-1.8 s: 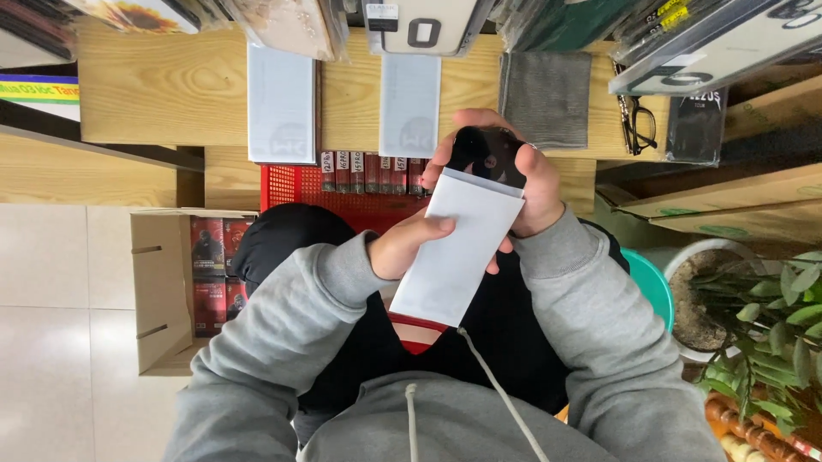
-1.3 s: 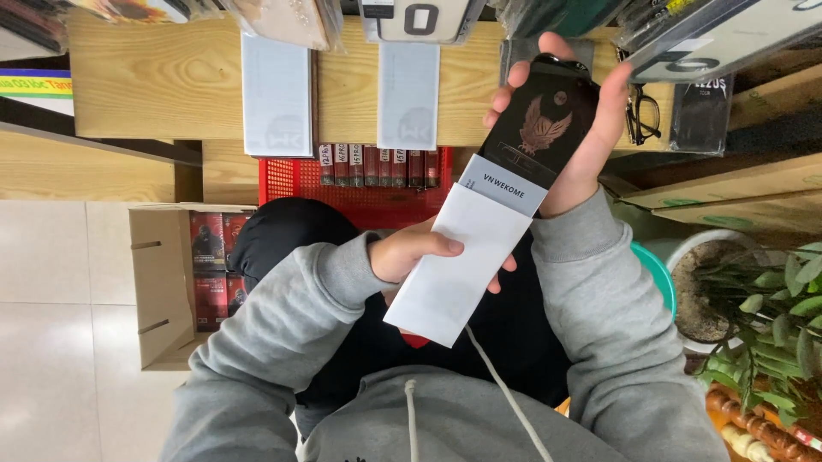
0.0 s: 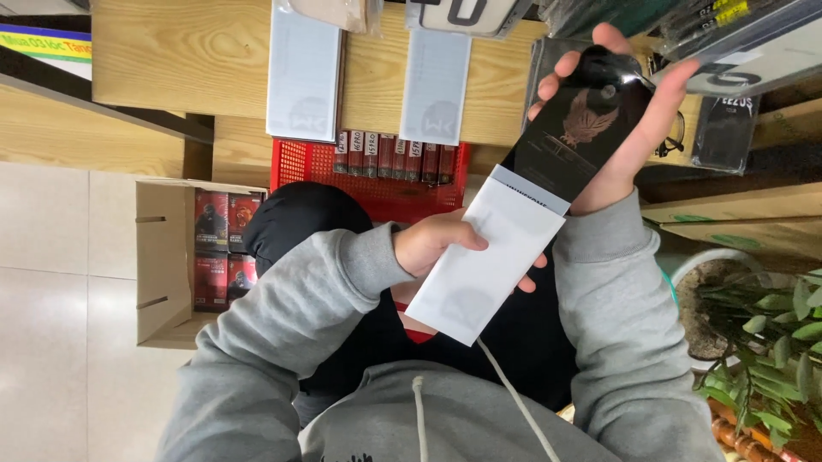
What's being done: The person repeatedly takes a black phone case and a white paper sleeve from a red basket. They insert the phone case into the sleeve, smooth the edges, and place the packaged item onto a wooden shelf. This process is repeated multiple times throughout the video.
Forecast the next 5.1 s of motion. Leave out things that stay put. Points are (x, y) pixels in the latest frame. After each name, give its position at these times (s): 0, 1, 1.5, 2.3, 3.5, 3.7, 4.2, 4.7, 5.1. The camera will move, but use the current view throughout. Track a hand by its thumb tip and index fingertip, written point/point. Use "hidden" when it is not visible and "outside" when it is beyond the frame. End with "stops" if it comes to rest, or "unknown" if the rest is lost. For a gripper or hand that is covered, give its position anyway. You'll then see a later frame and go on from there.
black screen protector with winged logo: (578, 131) (481, 196) (444, 174) (399, 136) (420, 165) (437, 189) (418, 161) (423, 171) (442, 200)
white paper sleeve: (487, 257) (444, 280) (429, 264) (383, 242) (401, 259) (411, 273) (403, 256) (402, 261) (401, 272)
left hand: (485, 247)/(543, 233) (443, 160)/(510, 175) (407, 132)/(481, 130) (346, 98)/(432, 98) (376, 119)/(448, 108) (411, 140)/(465, 132) (375, 115)/(442, 111) (386, 123)/(453, 111) (432, 151)/(470, 135)
right hand: (690, 75)/(594, 38) (580, 101)/(490, 91) (538, 125)/(494, 65) (412, 285)/(372, 234) (420, 259)/(383, 197) (463, 212)/(432, 140) (434, 253)/(407, 180) (420, 248)/(386, 186) (468, 207)/(444, 132)

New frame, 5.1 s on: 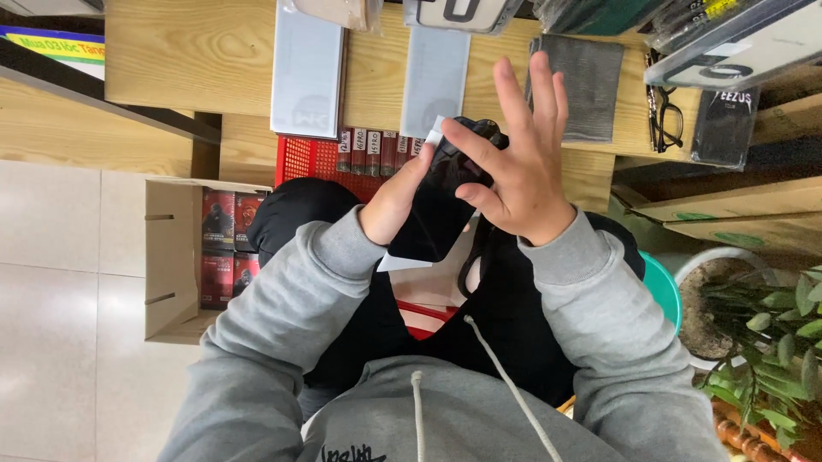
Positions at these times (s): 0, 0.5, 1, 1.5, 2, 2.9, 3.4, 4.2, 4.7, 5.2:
black screen protector with winged logo: (441, 193) (438, 178) (434, 167) (400, 139) (348, 114) (374, 127) (354, 124) (389, 135) (423, 151) (457, 203)
white paper sleeve: (401, 263) (408, 257) (416, 255) (415, 232) (390, 206) (393, 212) (390, 209) (381, 215) (393, 193) (425, 200)
left hand: (430, 144)/(468, 130) (413, 139)/(473, 145) (394, 126)/(467, 135) (349, 98)/(426, 86) (288, 82)/(381, 68) (317, 93)/(398, 88) (287, 91)/(336, 46) (340, 100)/(357, 53) (406, 147)/(403, 60) (463, 202)/(457, 101)
right hand: (464, 197)/(441, 125) (473, 168)/(474, 94) (482, 158)/(484, 84) (461, 192)/(442, 115) (446, 225)/(412, 169) (418, 265)/(386, 213) (449, 245)/(419, 183) (434, 277)/(399, 226) (442, 276)/(403, 226) (474, 217)/(445, 157)

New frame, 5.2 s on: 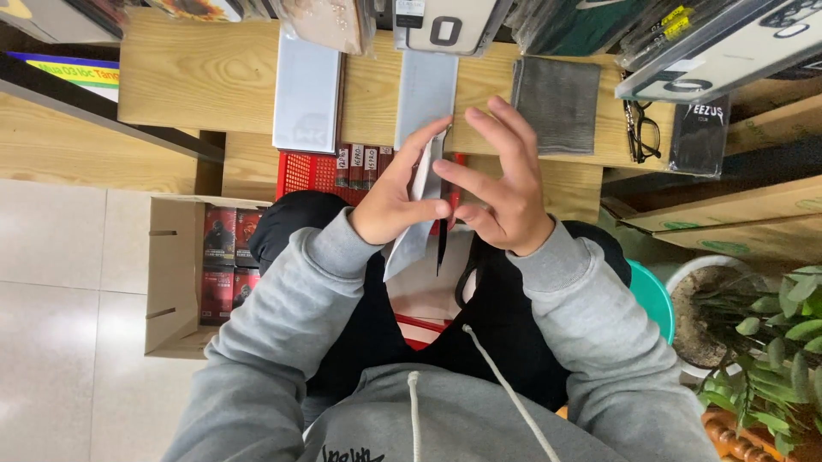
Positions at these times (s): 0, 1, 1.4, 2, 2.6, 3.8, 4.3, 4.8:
black screen protector with winged logo: (444, 205) (503, 167) (502, 172) (494, 171) (496, 172) (521, 133) (514, 130) (507, 135)
white paper sleeve: (416, 205) (405, 171) (405, 174) (407, 171) (420, 176) (429, 175) (429, 167) (435, 172)
left hand: (452, 207)/(444, 115) (430, 164)/(406, 96) (414, 153)/(413, 97) (411, 149)/(417, 101) (413, 147)/(443, 145) (432, 160)/(435, 162) (438, 166)/(441, 162) (441, 174)/(447, 159)
right hand: (460, 218)/(433, 164) (558, 110)/(496, 86) (561, 130)/(489, 96) (546, 124)/(484, 96) (546, 133)/(480, 99) (597, 111)/(578, 74) (584, 104)/(566, 84) (545, 116)/(564, 87)

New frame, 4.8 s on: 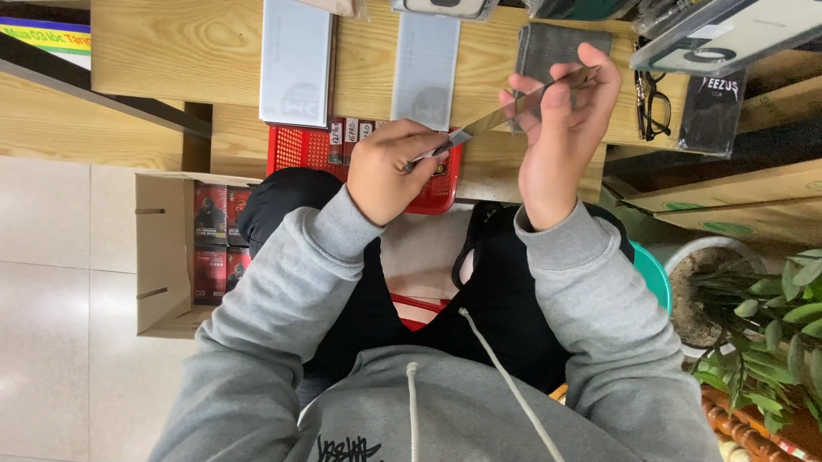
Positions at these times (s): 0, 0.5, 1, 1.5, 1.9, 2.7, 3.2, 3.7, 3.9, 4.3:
black screen protector with winged logo: (514, 109) (510, 113) (505, 111) (463, 106) hidden hidden hidden hidden hidden hidden
white paper sleeve: (434, 150) (438, 150) (435, 146) (427, 182) (419, 180) (429, 177) (392, 141) (425, 138) (441, 155) (443, 162)
left hand: (440, 152)/(447, 136) (450, 154)/(453, 134) (441, 143)/(448, 149) (423, 127)/(428, 125) (419, 120)/(419, 115) (450, 146)/(440, 138) (361, 81)/(378, 94) (397, 110)/(410, 135) (426, 128)/(423, 151) (467, 154)/(431, 151)
right hand: (557, 88)/(579, 55) (537, 91)/(576, 61) (539, 86)/(567, 56) (482, 110)/(488, 69) (444, 146)/(437, 117) (444, 147)/(442, 122) (403, 213)/(413, 229) (402, 186)/(394, 176) (428, 150)/(420, 159) (484, 110)/(470, 130)

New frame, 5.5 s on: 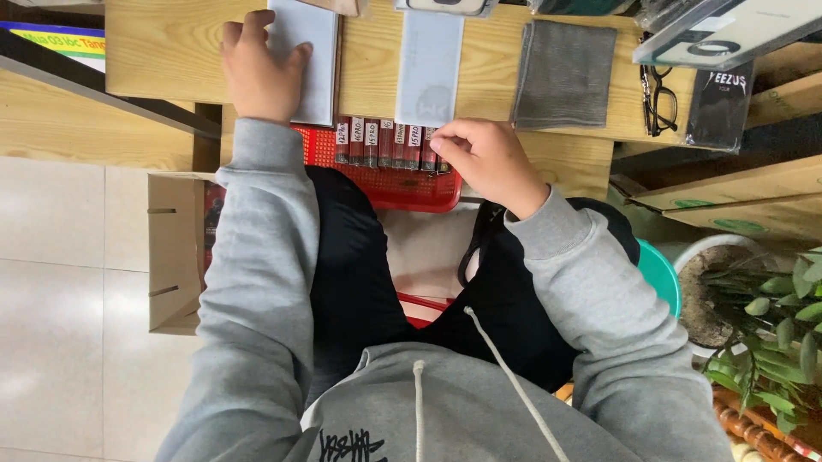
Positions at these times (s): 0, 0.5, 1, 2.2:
left hand: (304, 49)/(271, 21) (438, 123)/(412, 74) (418, 113)/(428, 101) (427, 118)/(449, 104)
right hand: (435, 142)/(431, 150) (442, 111)/(457, 113) (449, 113)/(460, 110) (454, 119)/(459, 127)

